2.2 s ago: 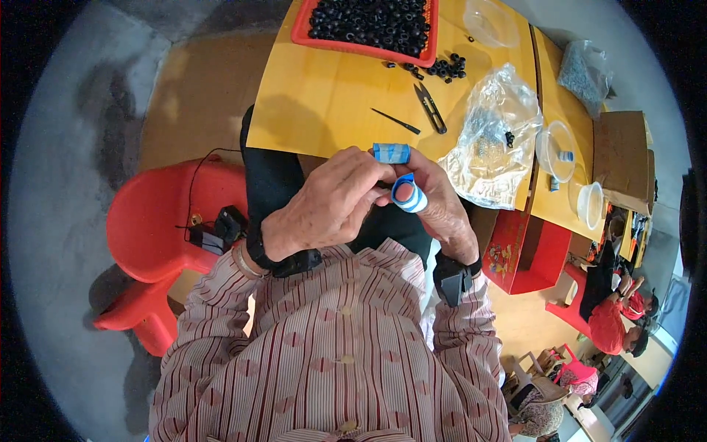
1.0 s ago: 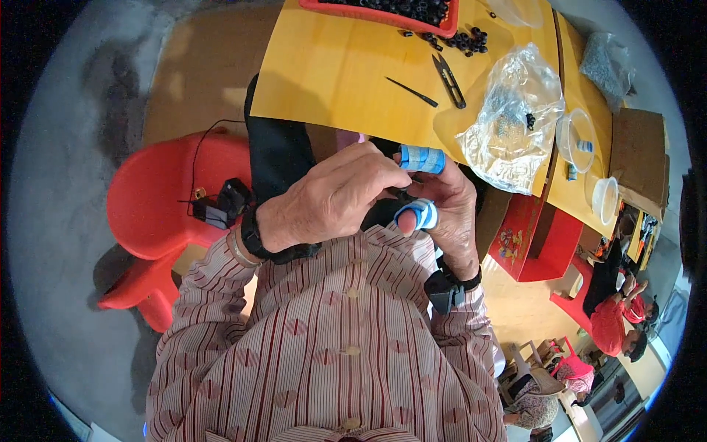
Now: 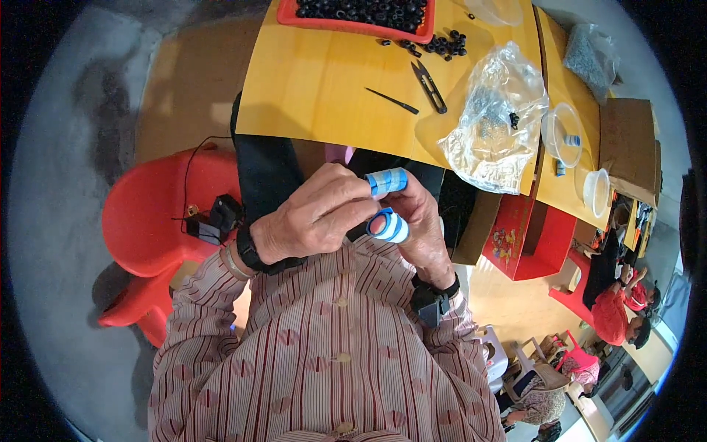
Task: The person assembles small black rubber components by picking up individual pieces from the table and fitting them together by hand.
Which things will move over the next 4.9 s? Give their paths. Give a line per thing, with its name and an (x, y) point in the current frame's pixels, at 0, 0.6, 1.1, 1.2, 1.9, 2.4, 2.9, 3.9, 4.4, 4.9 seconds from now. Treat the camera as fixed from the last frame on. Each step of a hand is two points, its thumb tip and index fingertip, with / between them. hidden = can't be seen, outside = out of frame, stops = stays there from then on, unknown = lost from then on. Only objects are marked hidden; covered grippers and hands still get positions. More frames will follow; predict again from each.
black rubber component assembly: hidden hidden (377, 213) (373, 217) (363, 224) (374, 231) (383, 226) hidden hidden hidden
left hand: (360, 214)/(369, 204) (356, 215)/(362, 210) (339, 203)/(338, 168) (346, 224)/(346, 169) (375, 265)/(375, 211) (376, 264)/(372, 215) (382, 260)/(374, 204) (346, 207)/(354, 186) (344, 198)/(349, 181) (349, 207)/(354, 191)
right hand: (365, 229)/(375, 188) (357, 224)/(367, 183) (348, 238)/(370, 197) (347, 237)/(368, 198) (346, 248)/(365, 213) (348, 253)/(366, 215) (355, 240)/(378, 199) (515, 228)/(512, 220) (512, 229)/(519, 222) (507, 173)/(516, 152)

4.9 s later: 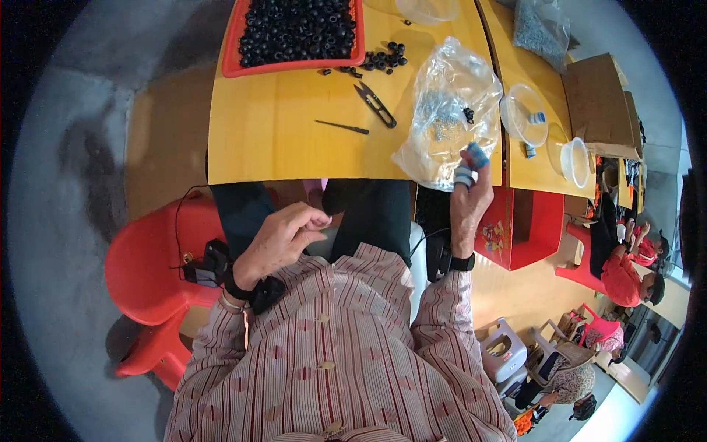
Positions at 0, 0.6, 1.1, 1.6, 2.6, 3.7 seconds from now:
left hand: (320, 236)/(322, 221) (314, 237)/(317, 221) (317, 236)/(321, 220) (322, 236)/(324, 220) (311, 211)/(314, 197) (298, 199)/(306, 195)
right hand: (470, 171)/(475, 148) (486, 145)/(488, 123) (484, 152)/(484, 133) (455, 110)/(450, 84) (385, 117)/(382, 80) (389, 156)/(376, 123)

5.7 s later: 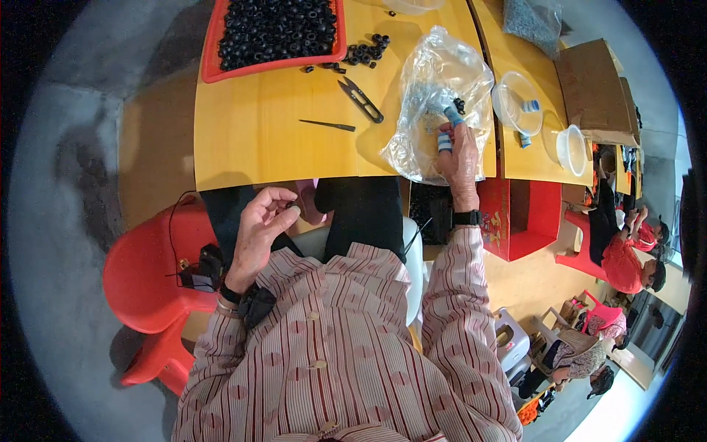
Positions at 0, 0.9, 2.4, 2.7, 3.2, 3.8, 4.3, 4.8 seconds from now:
small black rubber sleeve: (292, 206) (302, 202) (311, 212) (308, 211) (303, 208) (297, 206) (296, 203) (280, 180)
tiny silver metal insert: hidden hidden (312, 219) (312, 209) (306, 207) (299, 205) (298, 202) (282, 177)
left hand: (295, 212)/(292, 198) (310, 213)/(305, 192) (308, 220)/(314, 203) (309, 222)/(315, 203) (305, 220)/(310, 202) (299, 216)/(301, 200) (296, 213)/(298, 196) (285, 189)/(283, 171)
right hand: (447, 140)/(447, 128) (365, 179)/(369, 137) (332, 212)/(307, 179) (340, 218)/(325, 184) (327, 236)/(297, 209) (385, 83)/(384, 59) (352, 75)/(353, 55) (334, 174)/(322, 131)

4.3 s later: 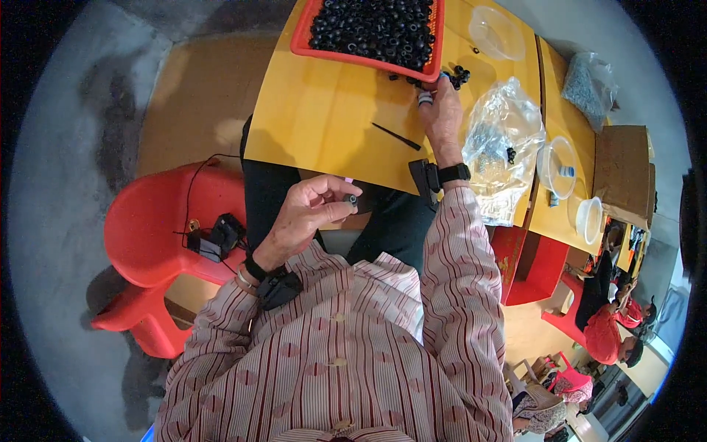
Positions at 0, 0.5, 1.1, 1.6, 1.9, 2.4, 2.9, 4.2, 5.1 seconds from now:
small black rubber sleeve: (351, 199) (348, 173) (365, 191) (378, 207) (380, 210) (382, 217) (381, 223) hidden (379, 237)
small black rubber ring: hidden (384, 175) (377, 201) (397, 211) (395, 212) (394, 217) (391, 224) hidden hidden
tiny silver metal insert: (353, 199) (352, 171) (368, 189) hidden hidden hidden hidden hidden hidden
left hand: (349, 209)/(354, 193) (351, 183)/(353, 165) (366, 203)/(369, 183) (377, 219)/(382, 197) (380, 221)/(385, 199) (378, 220)/(385, 207) (377, 224)/(382, 213) (366, 236)/(380, 229) (367, 239)/(377, 233)
right hand: (424, 94)/(431, 76) (397, 183)/(405, 140) (381, 214)/(399, 177) (401, 219)/(424, 173) (400, 220)/(420, 177) (396, 225)/(414, 185) (388, 236)/(404, 201) (374, 237)/(382, 193) (385, 260)/(380, 208)

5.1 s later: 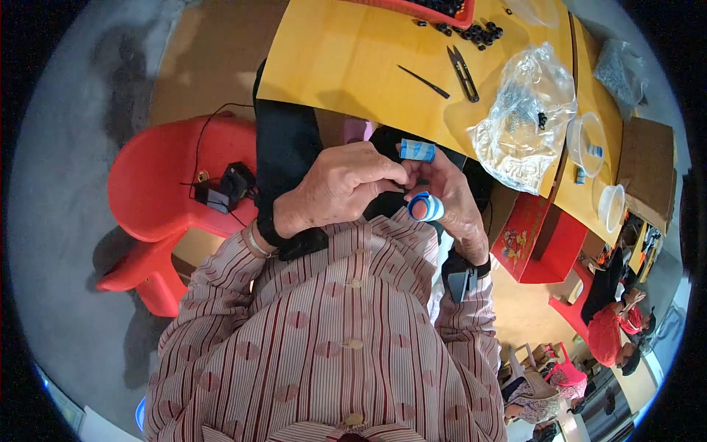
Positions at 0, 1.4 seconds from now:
small black rubber sleeve: (402, 186) (393, 209)
left hand: (389, 187)/(400, 179) (383, 212)/(395, 197)
right hand: (408, 211)/(405, 155) (384, 230)/(395, 171)

